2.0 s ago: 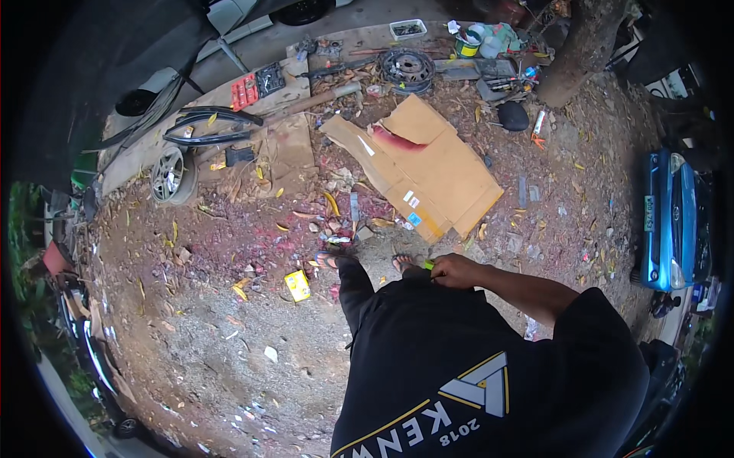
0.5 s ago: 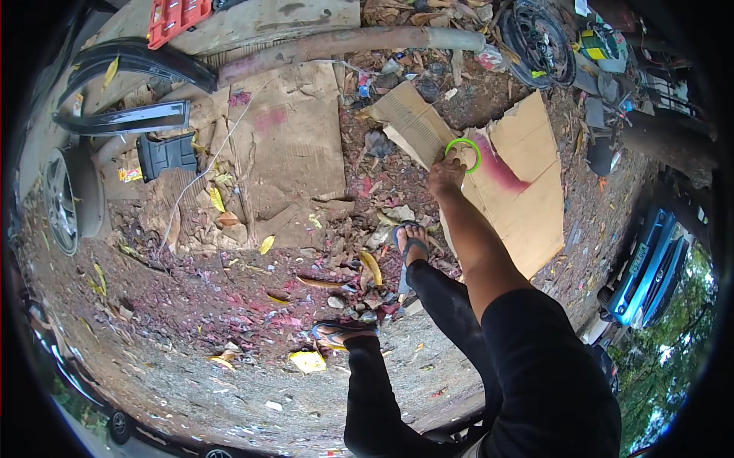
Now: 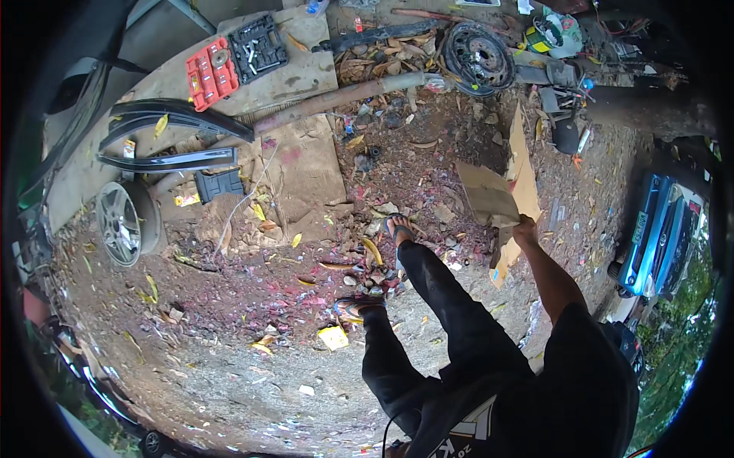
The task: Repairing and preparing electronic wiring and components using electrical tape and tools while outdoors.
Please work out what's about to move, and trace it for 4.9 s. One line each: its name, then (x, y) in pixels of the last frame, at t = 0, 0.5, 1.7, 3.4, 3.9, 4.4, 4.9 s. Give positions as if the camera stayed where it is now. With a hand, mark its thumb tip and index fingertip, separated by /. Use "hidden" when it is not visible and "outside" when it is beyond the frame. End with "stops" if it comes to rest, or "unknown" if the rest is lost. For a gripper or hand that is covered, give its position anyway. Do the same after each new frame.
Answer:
flattened cardboard sheet with red stain: (510, 195) (476, 53) (152, 215) stops
green tape roll: hidden hidden (135, 325) (118, 353) (141, 352) (125, 391) (131, 412)
red double-sided tape roll: hidden hidden hidden (154, 374) (148, 391) (144, 408) (141, 425)
chrome three-diamond emblem: hidden hidden hidden (157, 382) (170, 386) (136, 400) (133, 417)
gray utility knife: hidden hidden hidden (142, 374) (161, 377) (127, 395) (137, 419)
strip of green masking tape: hidden hidden hidden (153, 378) (168, 384) (132, 397) (130, 415)
left hand: (374, 408)/(368, 410) (370, 419)/(368, 419) (255, 436)/(264, 436) (155, 383)/(161, 377) (168, 390)/(170, 383) (133, 405)/(144, 399) (125, 416)/(145, 425)
right hand: (512, 220)/(511, 220) (580, 117)/(566, 85) (148, 360)/(150, 341) (114, 352)/(117, 348) (140, 353)/(144, 347) (130, 398)/(133, 392) (138, 419)/(143, 418)

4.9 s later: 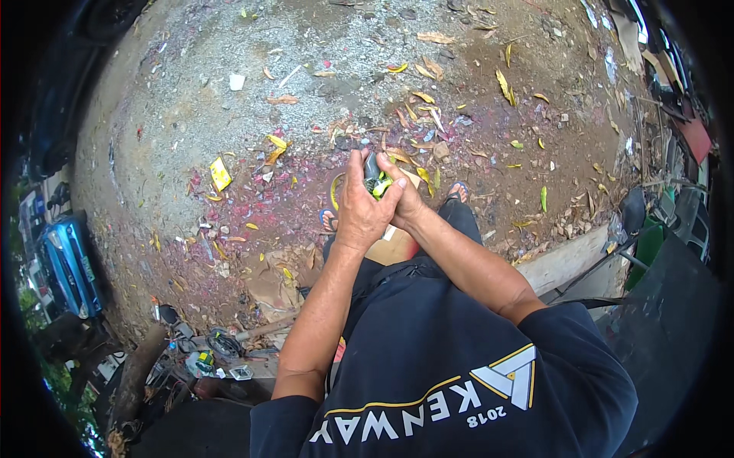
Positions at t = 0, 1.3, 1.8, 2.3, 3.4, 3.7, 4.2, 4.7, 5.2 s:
green tape roll: (382, 183) (377, 175) (447, 170) (456, 167) (392, 178) (382, 160) (384, 182) (386, 200) (388, 215)
red double-sided tape roll: (338, 192) (367, 172) (437, 168) (448, 167) (386, 178) (377, 160) (379, 180) (381, 197) (382, 212)
chrome three-diamond emblem: (375, 181) (397, 169) (467, 166) (475, 165) (408, 167) (397, 152) (396, 173) (395, 191) (394, 206)
gray utility knife: (372, 169) (388, 176) (457, 173) (465, 170) (401, 175) (390, 161) (392, 182) (393, 199) (394, 214)
strip of green masking tape: (381, 187) (402, 169) (471, 166) (478, 165) (411, 168) (400, 152) (399, 173) (397, 190) (396, 205)
left hand: (400, 183)/(360, 149) (368, 242)/(356, 223) (403, 280)/(397, 251) (381, 306)/(380, 271) (388, 399)/(385, 391) (343, 341)/(339, 338) (345, 244)/(337, 238) (353, 259)/(347, 257) (348, 266)/(339, 266)
right hand: (382, 153)/(362, 162) (402, 138)/(364, 131) (471, 139)/(439, 130) (476, 138)/(449, 131) (389, 149)/(371, 150) (386, 133)/(366, 134) (377, 90)/(370, 100) (347, 111)/(344, 114) (384, 199)/(373, 199)

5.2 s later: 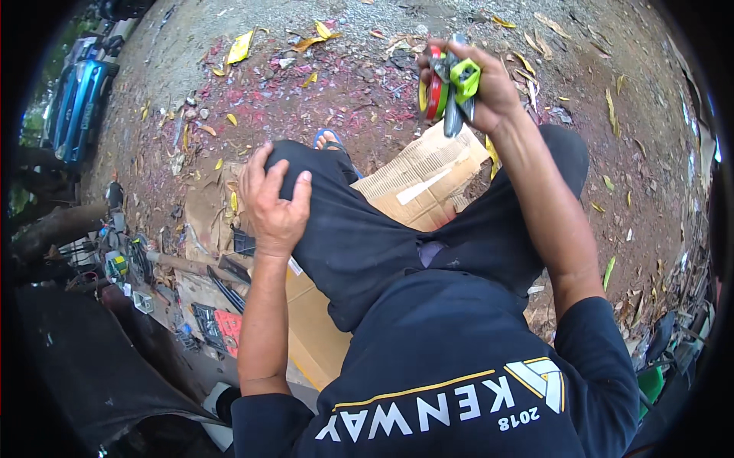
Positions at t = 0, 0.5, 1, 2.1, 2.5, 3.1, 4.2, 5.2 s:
green tape roll: (442, 89) (416, 112) (335, 153) (374, 213) (363, 226) (373, 216) stops
red double-sided tape roll: (430, 85) (394, 110) (325, 162) (375, 224) (365, 251) (372, 232) stops
chrome three-diamond emblem: (462, 79) (439, 100) (368, 155) (384, 233) (387, 251) (387, 250) (374, 154) (353, 122)
gray utility knife: (453, 97) (425, 174) (368, 183) (354, 253) (361, 245) (387, 224) (453, 156) (453, 156)
strip of green masking tape: (466, 79) (446, 102) (375, 157) (387, 238) (389, 256) (388, 251) (373, 153) (359, 122)
left hand: (302, 176)/(285, 163) (365, 286)/(342, 258) (385, 311)/(385, 304) (331, 250)/(330, 240) (335, 245)/(336, 231) (364, 245)/(349, 222) (354, 164)/(368, 134) (354, 121)/(347, 104)
right hand: (452, 41)/(426, 43) (421, 51)/(377, 47) (331, 158)/(312, 140) (370, 269)/(352, 243) (390, 258)/(352, 230) (386, 225)/(371, 209) (459, 140)/(462, 132) (398, 134)/(399, 129)

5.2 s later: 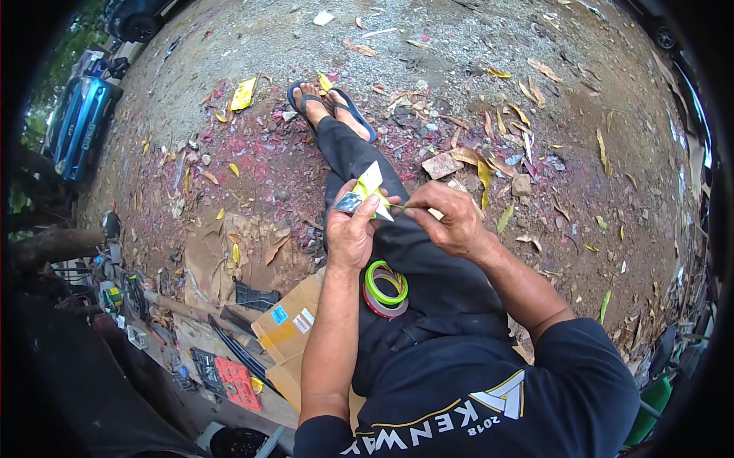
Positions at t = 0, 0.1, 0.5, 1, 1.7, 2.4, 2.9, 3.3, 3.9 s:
chrome three-diamond emblem: (366, 195) (359, 197) (355, 225) (314, 185) (333, 242) (320, 215) (343, 216) (357, 264) (363, 227)
strip of green masking tape: (373, 197) (378, 191) (392, 183) (371, 228) (409, 177) (427, 184) (423, 152) (430, 169) (371, 210)
left hand: (369, 197)/(360, 176) (367, 204)/(356, 183) (350, 240)/(349, 204) (313, 187)/(315, 173) (313, 251)/(319, 224) (313, 211)/(304, 204) (334, 219)/(330, 206) (342, 271)/(352, 245) (357, 242)/(356, 186)
right hand: (411, 213)/(413, 208) (419, 195)/(421, 190) (423, 150)/(426, 154) (427, 265)/(429, 265) (502, 109)/(496, 113) (550, 143)/(534, 134) (571, 91)/(558, 91) (519, 70)/(512, 70) (387, 206)/(366, 179)

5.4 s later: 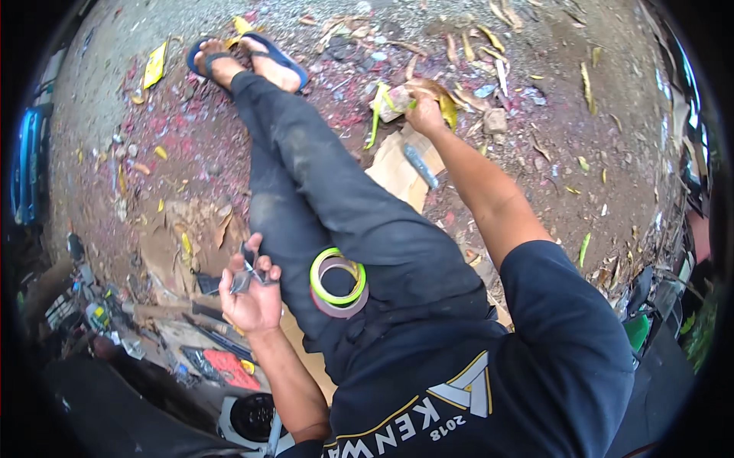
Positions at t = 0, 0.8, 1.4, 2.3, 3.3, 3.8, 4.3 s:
green tape roll: (338, 276) (338, 276) (336, 284) (353, 211) (358, 261) stops
chrome three-diamond emblem: (249, 270) (256, 275) (273, 287) (271, 223) (299, 227) (282, 202) (272, 184)
left hand: (219, 268)/(235, 253) (240, 270)/(236, 262) (267, 289)/(260, 280) (271, 236)/(258, 213) (286, 238)/(262, 212) (275, 201)/(263, 183) (266, 180)/(263, 172)
right hand: (411, 106)/(412, 91) (408, 168)/(404, 147) (353, 307)/(319, 254) (367, 174)/(340, 196) (293, 214)/(289, 207) (291, 211)/(273, 189) (287, 190)/(266, 169)

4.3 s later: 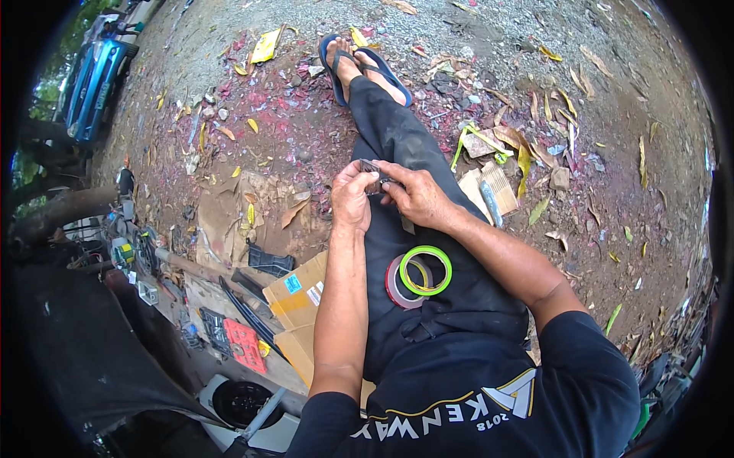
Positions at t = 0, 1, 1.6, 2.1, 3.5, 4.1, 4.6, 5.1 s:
chrome three-diamond emblem: (375, 176) (382, 177) (384, 182) (384, 185) (382, 193) (390, 172) (370, 172) (338, 180)
left hand: (371, 172)/(370, 165) (378, 177)/(382, 165) (374, 184)/(370, 161) (371, 182)/(368, 156) (369, 192)/(368, 164) (363, 194)/(356, 179) (351, 177)/(366, 170) (319, 177)/(331, 172)
right hand: (387, 186)/(374, 163) (390, 183)/(379, 169) (392, 188)/(380, 186) (393, 190)/(380, 188) (393, 196)/(382, 190) (396, 179)/(388, 179) (396, 175)/(382, 182) (520, 173)/(518, 175)

